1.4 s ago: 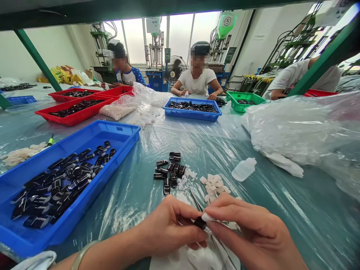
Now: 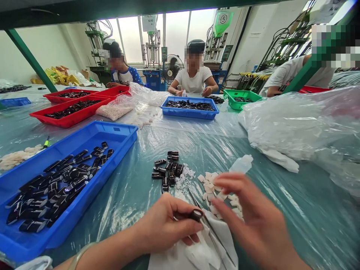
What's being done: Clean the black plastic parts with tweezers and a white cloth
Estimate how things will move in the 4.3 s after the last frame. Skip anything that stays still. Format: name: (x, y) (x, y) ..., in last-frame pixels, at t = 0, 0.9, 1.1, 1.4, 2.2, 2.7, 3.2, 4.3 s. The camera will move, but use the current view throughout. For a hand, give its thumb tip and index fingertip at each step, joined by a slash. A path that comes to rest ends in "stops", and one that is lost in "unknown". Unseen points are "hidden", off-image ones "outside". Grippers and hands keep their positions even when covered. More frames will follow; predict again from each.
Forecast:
black plastic shell: (196, 215) (199, 220) (200, 223) (201, 224) (202, 227) (202, 227) (202, 227) (203, 231)
small translucent squeeze bottle: (241, 165) (220, 191) (217, 197) (214, 202) (214, 206) (215, 208) (215, 209) (216, 214)
left hand: (206, 225)/(208, 231) (207, 235)/(214, 233) (207, 236)/(215, 234) (207, 238)/(215, 234) (207, 238)/(215, 237) (206, 237)/(214, 237) (206, 239)/(214, 241) (208, 242)/(214, 246)
right hand: (221, 193)/(223, 184) (229, 186)/(210, 170) (228, 192)/(206, 176) (229, 197)/(205, 183) (228, 200)/(206, 189) (228, 201)/(207, 191) (229, 200)/(207, 192) (235, 213)/(206, 199)

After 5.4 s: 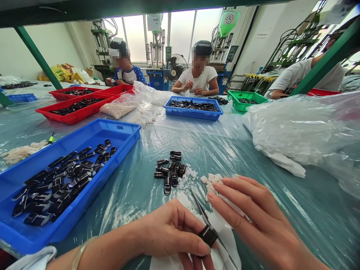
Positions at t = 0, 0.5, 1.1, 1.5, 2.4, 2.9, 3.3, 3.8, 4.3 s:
black plastic shell: (208, 236) (208, 237) (206, 236) (205, 246) (197, 211) (196, 213) (198, 212) (201, 214) (201, 214)
small translucent squeeze bottle: (222, 218) (222, 217) (234, 188) (253, 167) stops
small white insert: hidden hidden (208, 235) (208, 249) hidden hidden hidden hidden hidden
small white insert: hidden hidden hidden hidden hidden hidden (207, 198) (207, 198) (202, 205)
left hand: (211, 249)/(219, 253) (212, 247)/(220, 254) (212, 259)/(222, 245) (213, 269)/(226, 246) (206, 219)/(209, 220) (196, 200)/(209, 215) (206, 215)/(212, 224) (210, 223)/(213, 234) (211, 224)/(214, 235)
right hand: (239, 216)/(210, 200) (235, 214)/(209, 198) (235, 184)/(222, 170) (241, 161)/(241, 160) (211, 193)/(203, 197) (213, 191)/(209, 197) (210, 200)/(207, 198) (212, 199)/(207, 194) (207, 209)/(202, 209)

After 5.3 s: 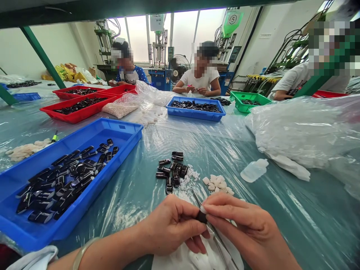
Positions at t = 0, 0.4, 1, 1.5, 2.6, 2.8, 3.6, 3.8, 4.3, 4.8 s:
black plastic shell: (201, 218) (201, 220) (200, 216) (193, 204) (202, 213) (202, 216) (201, 215) stops
left hand: (208, 224)/(208, 237) (209, 230)/(206, 244) (208, 224)/(206, 242) (193, 184)/(205, 209) (213, 221)/(214, 233) (212, 226)/(214, 236) (209, 223)/(211, 234) (209, 223)/(211, 233) (207, 223)/(206, 235) (209, 221)/(207, 235)
right hand: (209, 216)/(197, 214) (210, 215)/(198, 218) (208, 216)/(194, 211) (206, 192)/(197, 196) (210, 206)/(210, 207) (209, 213)/(209, 214) (207, 214)/(203, 211) (207, 213)/(202, 211) (207, 214)/(201, 210) (205, 212)/(201, 212)

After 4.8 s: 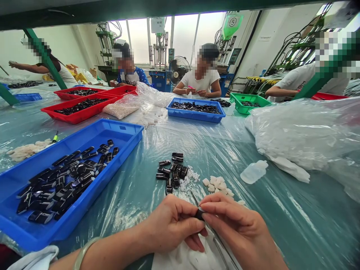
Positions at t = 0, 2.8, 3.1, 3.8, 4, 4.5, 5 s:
black plastic shell: (169, 187) (169, 187) (169, 187) (169, 185) (171, 192) (190, 219) (192, 215)
left hand: (209, 223)/(207, 237) (82, 164)/(92, 153) (132, 184)/(141, 179) (173, 192)/(172, 184) (174, 189)/(173, 187) (197, 204)/(190, 203) (195, 194)/(194, 203)

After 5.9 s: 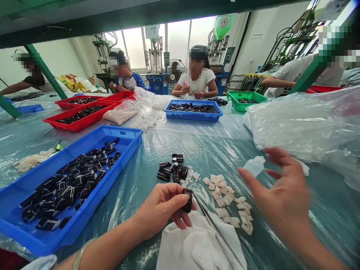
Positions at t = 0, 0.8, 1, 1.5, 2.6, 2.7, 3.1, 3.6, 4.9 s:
black plastic shell: (187, 200) (198, 217) (200, 220) (202, 224) (201, 226) (201, 227) (202, 232) (202, 235) (204, 238)
small translucent squeeze bottle: (254, 167) (225, 187) (221, 198) (219, 204) (221, 208) (221, 209) (222, 212) (221, 217) (219, 213)
left hand: (195, 193)/(195, 206) (205, 222)/(207, 227) (207, 227)/(209, 234) (207, 231)/(210, 240) (207, 234)/(210, 246) (208, 235)/(210, 247) (209, 240)/(211, 252) (210, 242)/(214, 255) (212, 243)/(214, 261)
right hand: (240, 168)/(265, 149) (236, 186)/(218, 170) (239, 192)/(213, 179) (230, 195)/(210, 186) (232, 196)/(212, 194) (233, 195)/(212, 195) (231, 197)/(211, 198) (233, 211)/(211, 204) (229, 209)/(209, 201)

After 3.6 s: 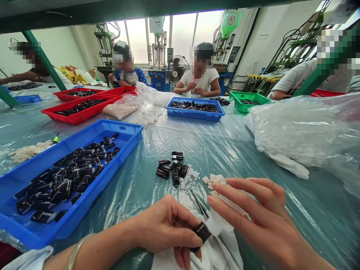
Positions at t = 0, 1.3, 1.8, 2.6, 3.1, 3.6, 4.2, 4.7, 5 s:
black plastic shell: (201, 234) (203, 237) (202, 235) (193, 214) (192, 210) (191, 220) (169, 225) (165, 218) (167, 215)
small translucent squeeze bottle: (221, 217) (219, 213) (226, 198) (252, 167) stops
left hand: (210, 241)/(212, 254) (211, 243)/(212, 260) (207, 249)/(212, 238) (197, 206)/(202, 223) (188, 186)/(198, 217) (200, 231)/(204, 221) (177, 225)/(174, 242) (170, 211)/(161, 228) (170, 211)/(168, 227)
right hand: (234, 211)/(211, 203) (230, 210)/(210, 200) (240, 188)/(217, 179) (245, 164)/(249, 163) (221, 190)/(222, 198) (222, 197)/(222, 209) (221, 196)/(219, 206) (221, 196)/(218, 206) (218, 196)/(216, 207)

